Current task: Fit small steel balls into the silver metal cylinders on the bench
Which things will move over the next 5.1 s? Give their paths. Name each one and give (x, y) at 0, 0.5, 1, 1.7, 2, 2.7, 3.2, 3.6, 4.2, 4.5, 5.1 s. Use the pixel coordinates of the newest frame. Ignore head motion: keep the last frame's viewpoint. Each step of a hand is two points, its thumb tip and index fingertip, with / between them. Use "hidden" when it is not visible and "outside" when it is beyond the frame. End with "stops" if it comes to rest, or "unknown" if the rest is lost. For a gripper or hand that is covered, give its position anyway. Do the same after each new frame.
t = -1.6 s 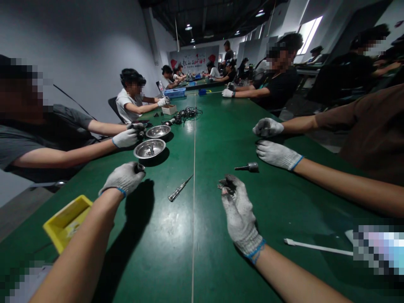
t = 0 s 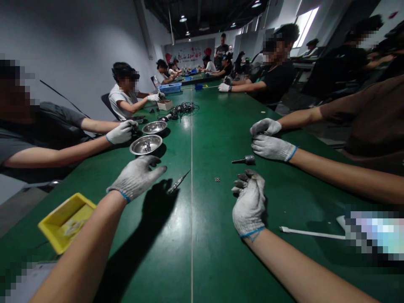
silver metal cylinder with shaft: (247, 160) (247, 160) (244, 162) (224, 177) (235, 176) (234, 180) (229, 187) stops
right hand: (252, 178)/(245, 174) (253, 179)/(245, 173) (249, 178)/(241, 172) (223, 174)/(221, 172) (228, 176)/(230, 173) (224, 179)/(226, 178) (214, 185)/(211, 187) (213, 184)/(212, 188) stops

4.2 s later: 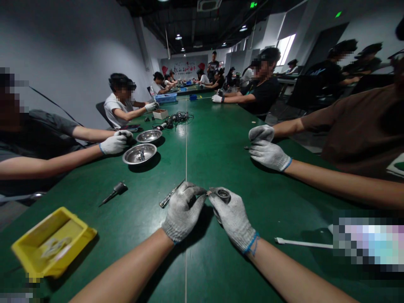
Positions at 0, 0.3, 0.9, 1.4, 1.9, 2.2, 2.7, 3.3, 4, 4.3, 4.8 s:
silver metal cylinder with shaft: (223, 196) (223, 198) (223, 197) (223, 198) (216, 203) (215, 206) (213, 210) (212, 210) (214, 209) stops
small steel ball: hidden hidden (207, 193) (202, 187) hidden hidden hidden hidden hidden hidden hidden
left hand: (203, 194)/(206, 194) (202, 194)/(203, 196) (203, 194)/(205, 195) (198, 188)/(201, 190) (211, 198)/(214, 201) (214, 204)/(218, 210) (210, 211)/(214, 216) (207, 209)/(212, 213) (208, 211)/(213, 218) (205, 208)/(216, 213) (211, 208)/(217, 214)
right hand: (206, 192)/(208, 198) (206, 193)/(207, 200) (206, 192)/(208, 198) (206, 194)/(208, 200) (203, 204)/(204, 205) (202, 207)/(202, 209) (202, 212)/(202, 214) (200, 213)/(198, 211) (202, 211)/(199, 210) (200, 209)/(201, 209) (205, 206)/(201, 203)

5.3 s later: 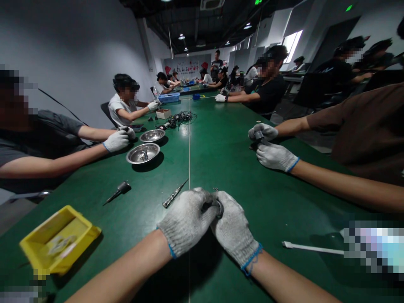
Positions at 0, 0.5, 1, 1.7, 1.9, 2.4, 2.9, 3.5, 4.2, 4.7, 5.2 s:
silver metal cylinder with shaft: (219, 208) (226, 200) (226, 201) (227, 200) (227, 201) (227, 201) (222, 204) (220, 209) (218, 210) (220, 206) (225, 200)
left hand: (215, 207)/(217, 214) (202, 194)/(205, 198) (203, 196)/(206, 201) (206, 197)/(209, 197) (206, 197)/(209, 198) (205, 198)/(208, 199) (215, 200)/(219, 202) (214, 207)/(222, 212) (213, 208)/(220, 212) (211, 200)/(217, 204) (204, 197)/(207, 201)
right hand: (213, 208)/(207, 203) (213, 197)/(210, 196) (210, 198)/(209, 199) (212, 197)/(210, 200) (212, 197)/(211, 200) (212, 198)/(211, 200) (212, 206)/(209, 202) (207, 209)/(203, 208) (208, 210)/(203, 206) (210, 205)/(206, 203) (209, 197)/(208, 200)

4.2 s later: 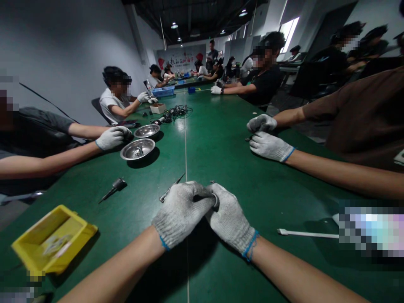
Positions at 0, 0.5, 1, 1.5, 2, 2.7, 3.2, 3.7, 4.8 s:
silver metal cylinder with shaft: (215, 201) (217, 198) (221, 191) (221, 191) (224, 191) (221, 193) (216, 202) stops
left hand: (210, 200)/(217, 204) (208, 192)/(213, 196) (201, 189)/(204, 193) (199, 188)/(203, 193) (201, 189)/(205, 191) (199, 185)/(203, 187) (209, 199)/(214, 204) (211, 203)/(217, 210) (209, 201)/(215, 207)
right hand: (205, 202)/(200, 198) (207, 197)/(202, 196) (206, 189)/(205, 192) (206, 189)/(205, 194) (207, 188)/(209, 195) (206, 190)/(208, 196) (202, 205)/(206, 210) (201, 209)/(204, 215) (202, 205)/(203, 209)

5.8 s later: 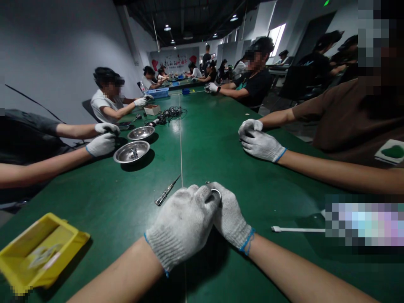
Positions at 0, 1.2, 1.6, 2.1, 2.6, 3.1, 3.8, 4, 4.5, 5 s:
silver metal cylinder with shaft: (216, 197) (231, 188) (225, 189) (228, 188) (217, 193) (219, 196) (220, 196) (219, 195) (213, 195) (211, 201)
left hand: (207, 208)/(214, 201) (204, 187)/(204, 186) (204, 184)/(204, 183) (203, 184)/(205, 185) (194, 191)/(197, 192) (198, 197)/(202, 198) (199, 196)/(203, 197) (198, 196)/(203, 197) (200, 189)/(204, 190) (207, 199)/(213, 203)
right hand: (205, 194)/(200, 198) (216, 182)/(218, 186) (211, 185)/(214, 187) (214, 176)/(215, 186) (201, 190)/(204, 195) (203, 196)/(203, 202) (204, 195)/(205, 201) (204, 194)/(205, 200) (202, 197)/(204, 198) (198, 205)/(201, 209)

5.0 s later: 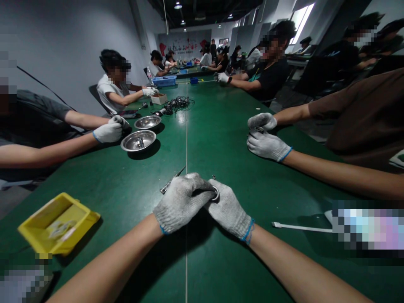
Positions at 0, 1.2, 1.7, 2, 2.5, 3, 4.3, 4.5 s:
silver metal cylinder with shaft: (215, 194) (214, 193) (217, 189) (225, 183) (236, 178) (231, 180) (221, 184) (220, 185)
left hand: (212, 191)/(217, 196) (210, 196)/(216, 198) (196, 185)/(201, 179) (201, 185)/(204, 181) (214, 178)/(216, 178) (209, 180)/(212, 180) (199, 185)/(203, 186) (201, 186)/(203, 189)
right hand: (202, 196)/(205, 200) (205, 195)/(209, 198) (205, 188)/(206, 189) (214, 179)/(213, 178) (225, 174)/(225, 172) (221, 176)/(221, 174) (206, 184)/(205, 186) (206, 184)/(205, 187)

